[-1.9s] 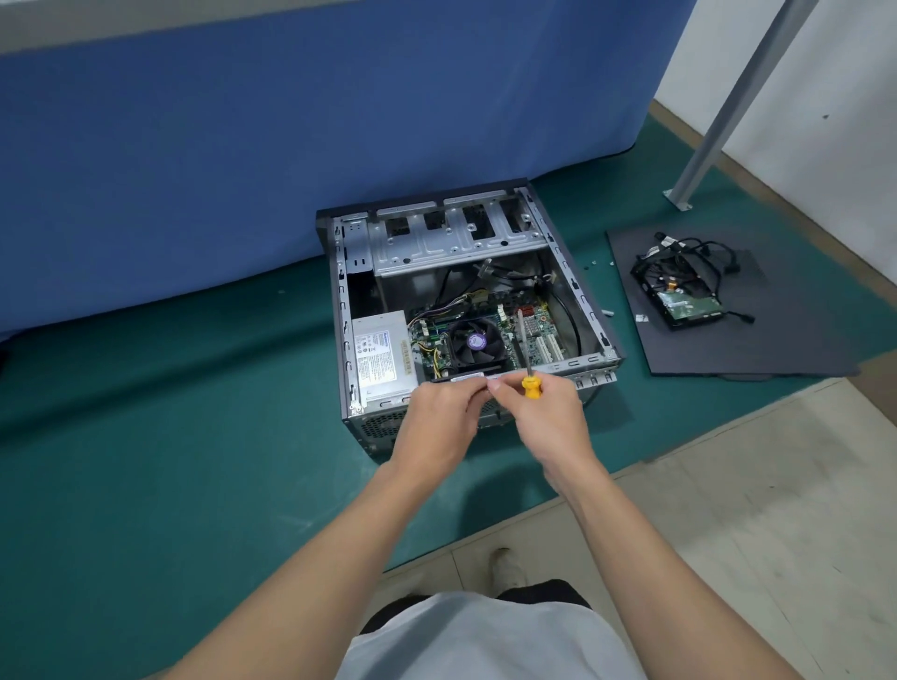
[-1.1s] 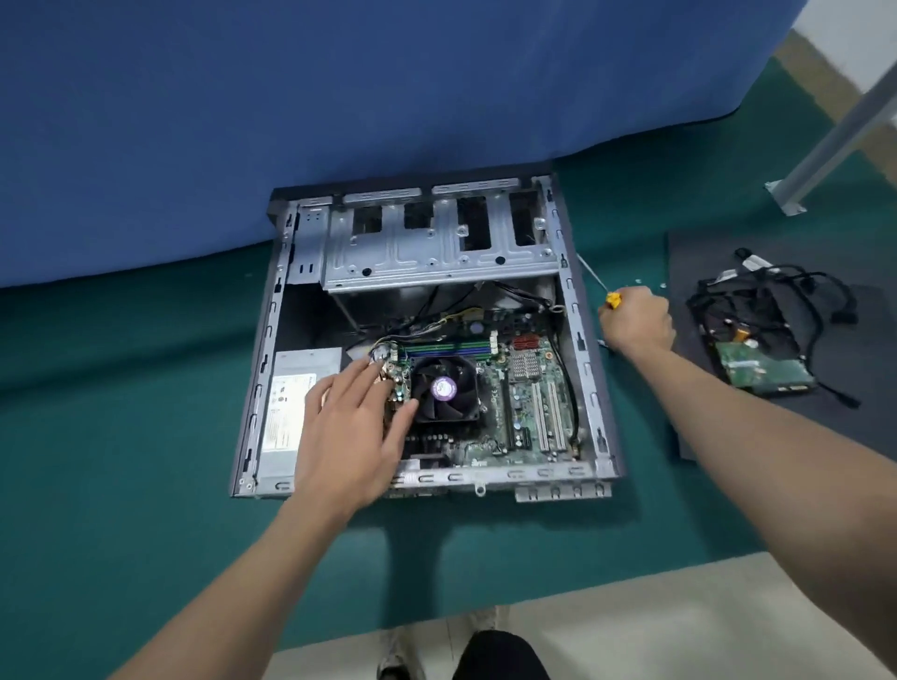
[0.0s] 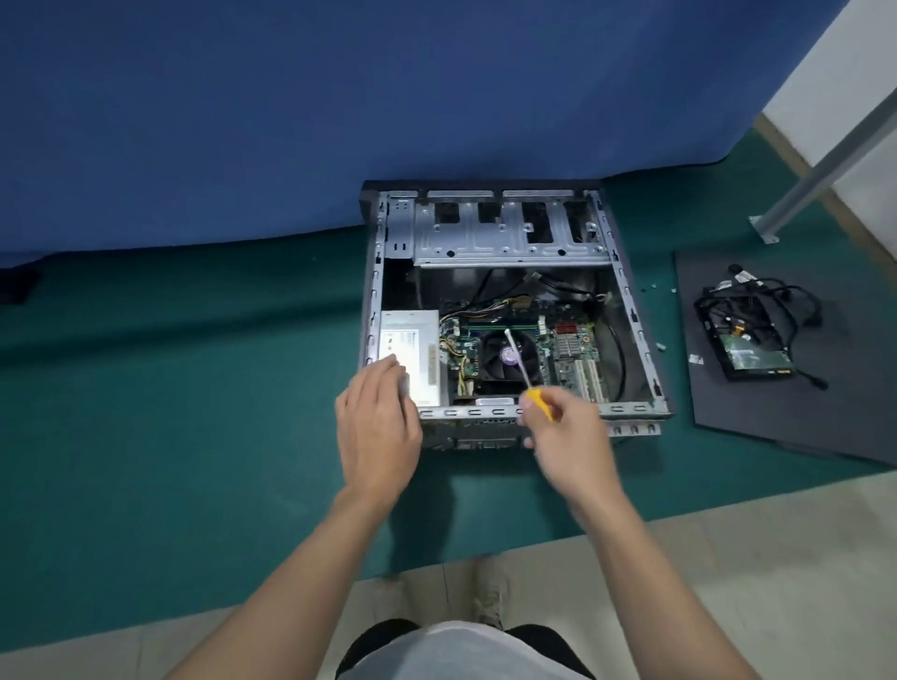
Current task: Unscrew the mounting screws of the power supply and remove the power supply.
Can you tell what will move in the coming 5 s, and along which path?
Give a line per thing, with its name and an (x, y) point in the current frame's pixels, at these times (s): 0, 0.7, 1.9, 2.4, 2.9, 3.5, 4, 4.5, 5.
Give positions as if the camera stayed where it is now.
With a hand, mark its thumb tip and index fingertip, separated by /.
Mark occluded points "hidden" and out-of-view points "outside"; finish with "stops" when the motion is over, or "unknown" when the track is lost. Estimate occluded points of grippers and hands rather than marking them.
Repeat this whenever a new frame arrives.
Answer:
yellow-handled screwdriver: (533, 393) (391, 496) (375, 474) (366, 511) (378, 495) (379, 499) stops
left hand: (402, 391)/(401, 375) (383, 397)/(399, 439) (380, 403)/(395, 435) (389, 441)/(388, 437) (392, 447)/(387, 438) (384, 443)/(385, 436) (385, 446)/(383, 437) (384, 446)/(379, 434) (384, 453)/(385, 435)
right hand: (523, 394)/(514, 406) (389, 493)/(371, 505) (376, 480)/(353, 516) (368, 513)/(342, 534) (373, 515)/(373, 536) (369, 536)/(379, 549) (376, 535)/(390, 524) (359, 527)/(363, 524) (363, 533)/(357, 536)

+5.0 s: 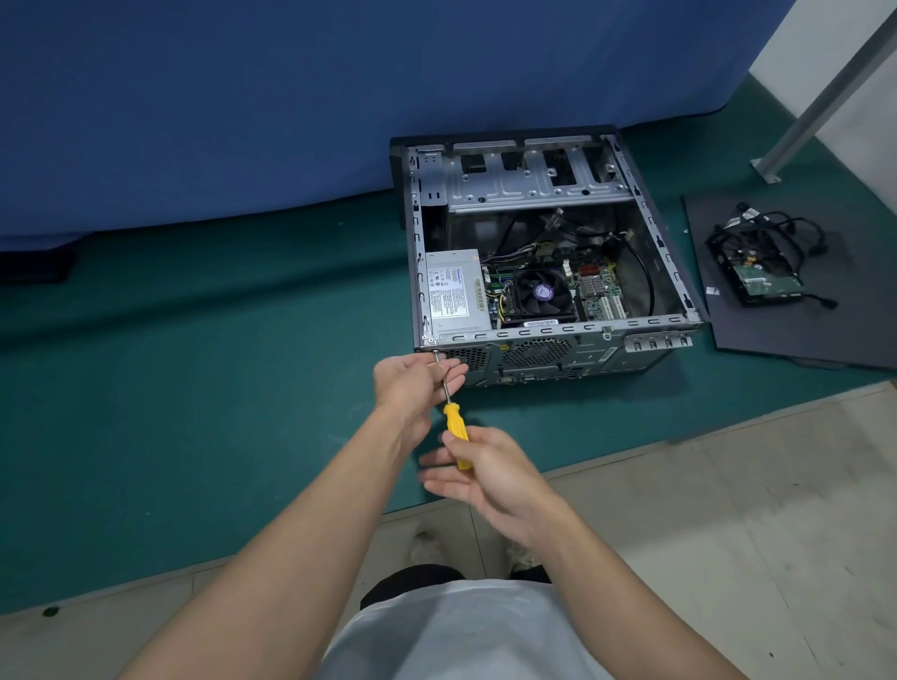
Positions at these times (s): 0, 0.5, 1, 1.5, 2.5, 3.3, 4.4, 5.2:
yellow-handled screwdriver: (451, 412) (441, 417) (448, 414) (446, 416) (566, 391) (731, 236) (693, 236) (468, 433)
small silver screw: (436, 353) (434, 353) (435, 354) (436, 354) (479, 356) hidden (707, 212) hidden
left hand: (443, 376)/(440, 363) (440, 376)/(438, 361) (443, 375)/(441, 360) (446, 372)/(439, 360) (476, 354)/(480, 359) (581, 265)/(562, 276) (568, 288)/(563, 278) (415, 396)/(422, 400)
right hand: (437, 438)/(432, 442) (434, 436)/(422, 441) (430, 435)/(421, 434) (429, 437)/(433, 430) (520, 389)/(544, 416) (700, 245)/(701, 251) (686, 242)/(694, 246) (462, 441)/(454, 456)

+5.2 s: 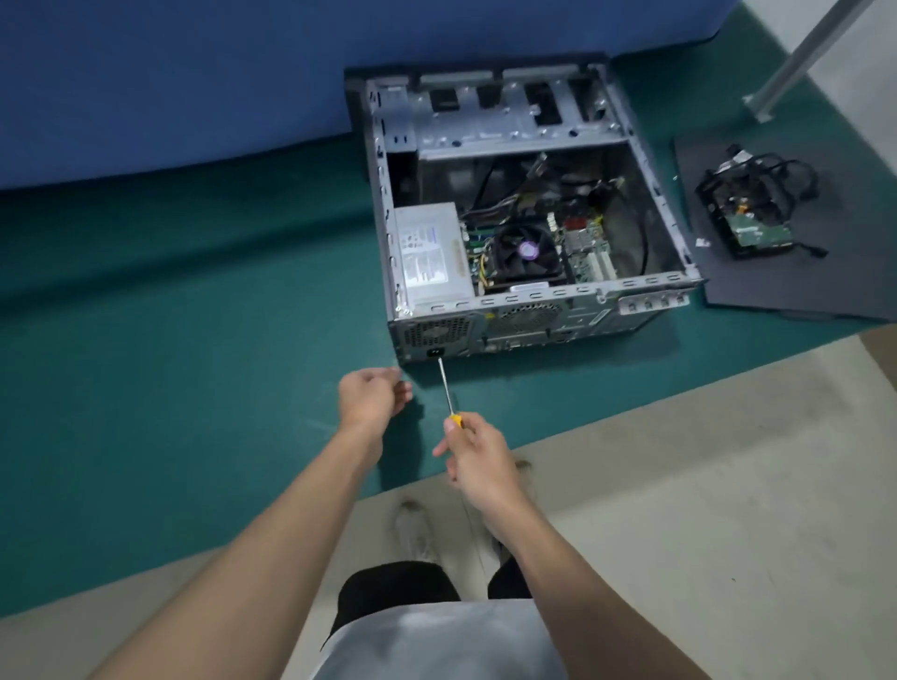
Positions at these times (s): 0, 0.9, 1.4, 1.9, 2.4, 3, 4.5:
yellow-handled screwdriver: (453, 411) (419, 421) (417, 411) (422, 417) (422, 419) (416, 421) (413, 422)
left hand: (391, 373)/(399, 377) (410, 375)/(415, 366) stops
right hand: (446, 420)/(439, 437) (418, 413)/(405, 421) (413, 421)/(416, 414) (415, 441)/(429, 433) (414, 455)/(427, 445) (412, 442)/(407, 437) (406, 436)/(414, 430)

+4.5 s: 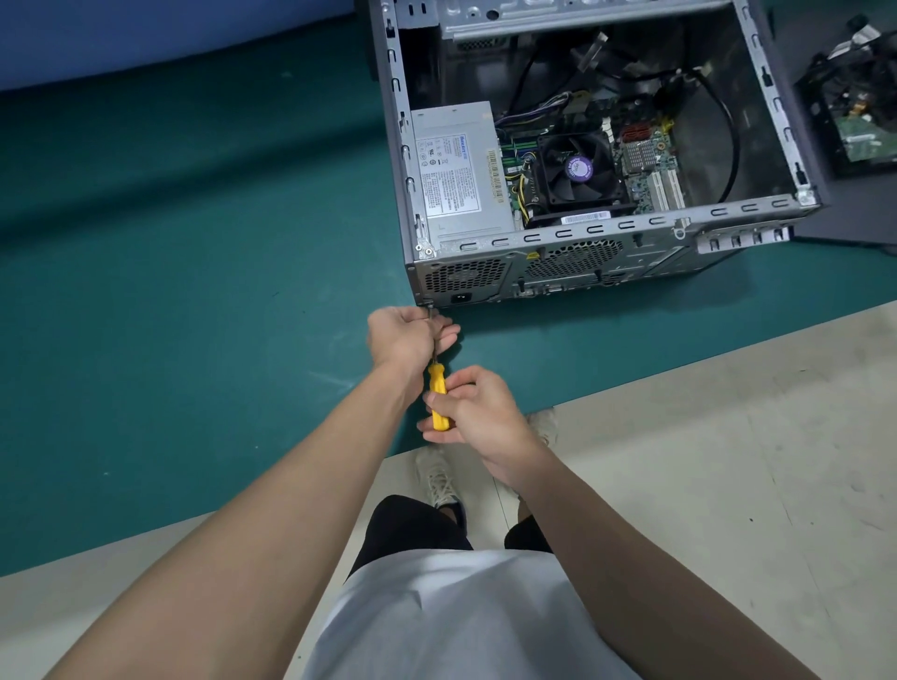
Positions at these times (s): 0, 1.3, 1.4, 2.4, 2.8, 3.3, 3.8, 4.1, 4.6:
yellow-handled screwdriver: (437, 379) (584, 313) (598, 286) (826, 39) (756, 45) (748, 89) (720, 157) (812, 81) hidden
small silver screw: (429, 306) (503, 305) (531, 292) (717, 87) (717, 87) (717, 87) (717, 87) hidden hidden
left hand: (437, 328)/(441, 320) (502, 305)/(505, 305) (532, 293)/(538, 293) (691, 23)/outside (674, 36)/outside (658, 45)/outside (572, 62)/outside (530, 54)/(509, 3) (522, 36)/(506, 5)
right hand: (429, 395)/(438, 387) (535, 310)/(560, 349) (544, 284)/(550, 306) (778, 76)/(780, 83) (748, 67)/(745, 82) (739, 101)/(744, 112) (727, 168)/(726, 160) outside (620, 86)/(601, 94)

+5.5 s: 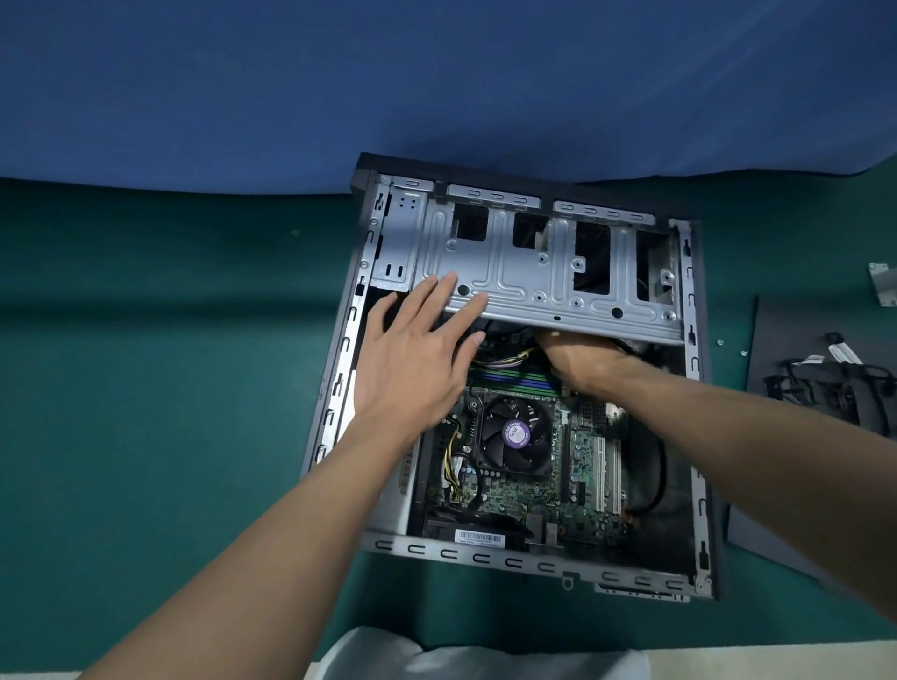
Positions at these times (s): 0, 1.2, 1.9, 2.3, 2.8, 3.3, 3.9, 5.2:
yellow and black power cable: (450, 460) (450, 460) (450, 460) (450, 460) (450, 460) (450, 460) (450, 460) (445, 409)
multicolored power cable bundle: (507, 359) (507, 362) (507, 361) (506, 361) (508, 354) (516, 364) (475, 395) (475, 395)
left hand: (474, 330)/(474, 291) (472, 328)/(472, 289) (470, 326)/(469, 290) (469, 326)/(470, 289) (469, 326)/(470, 289) (458, 327)/(460, 290) (406, 350)/(391, 371) (402, 350)/(386, 377)
right hand: (533, 348)/(530, 330) (556, 351)/(544, 345) (553, 340)/(541, 339) (554, 348)/(541, 332) (554, 349)/(539, 325) (574, 367)/(558, 359) (481, 395)/(463, 367) (462, 488)/(485, 489)

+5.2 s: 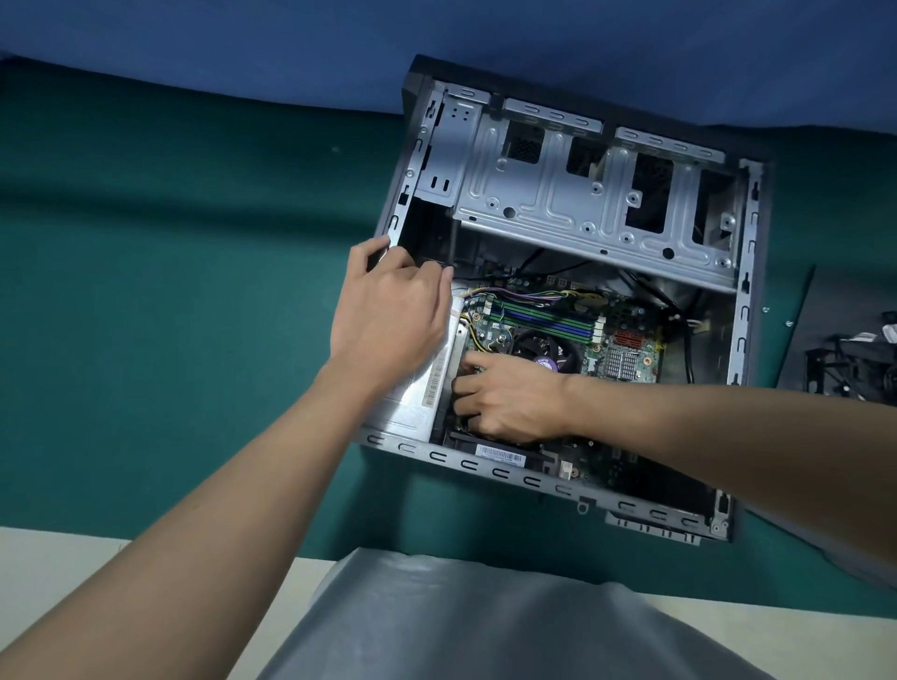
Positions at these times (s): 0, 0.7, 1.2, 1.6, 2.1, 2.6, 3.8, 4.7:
silver power supply: (418, 390) (418, 390) (418, 390) (418, 390) (418, 390) (418, 390) (418, 390) (401, 357)
yellow and black power cable: (474, 338) (474, 336) (472, 332) (475, 340) (470, 324) (522, 313) (532, 293) (532, 293)
left hand: (441, 264)/(421, 294) (443, 267)/(421, 302) (441, 268)/(421, 301) (442, 267)/(421, 299) (444, 268)/(422, 303) (444, 270)/(423, 306) (420, 389)/(405, 308) (337, 409)/(384, 347)
right hand: (482, 417)/(505, 420) (477, 422)/(503, 426) (472, 416)/(491, 423) (472, 417)/(491, 426) (475, 407)/(483, 406) (518, 343)/(499, 320) (445, 370)/(459, 338) (433, 457)/(456, 381)

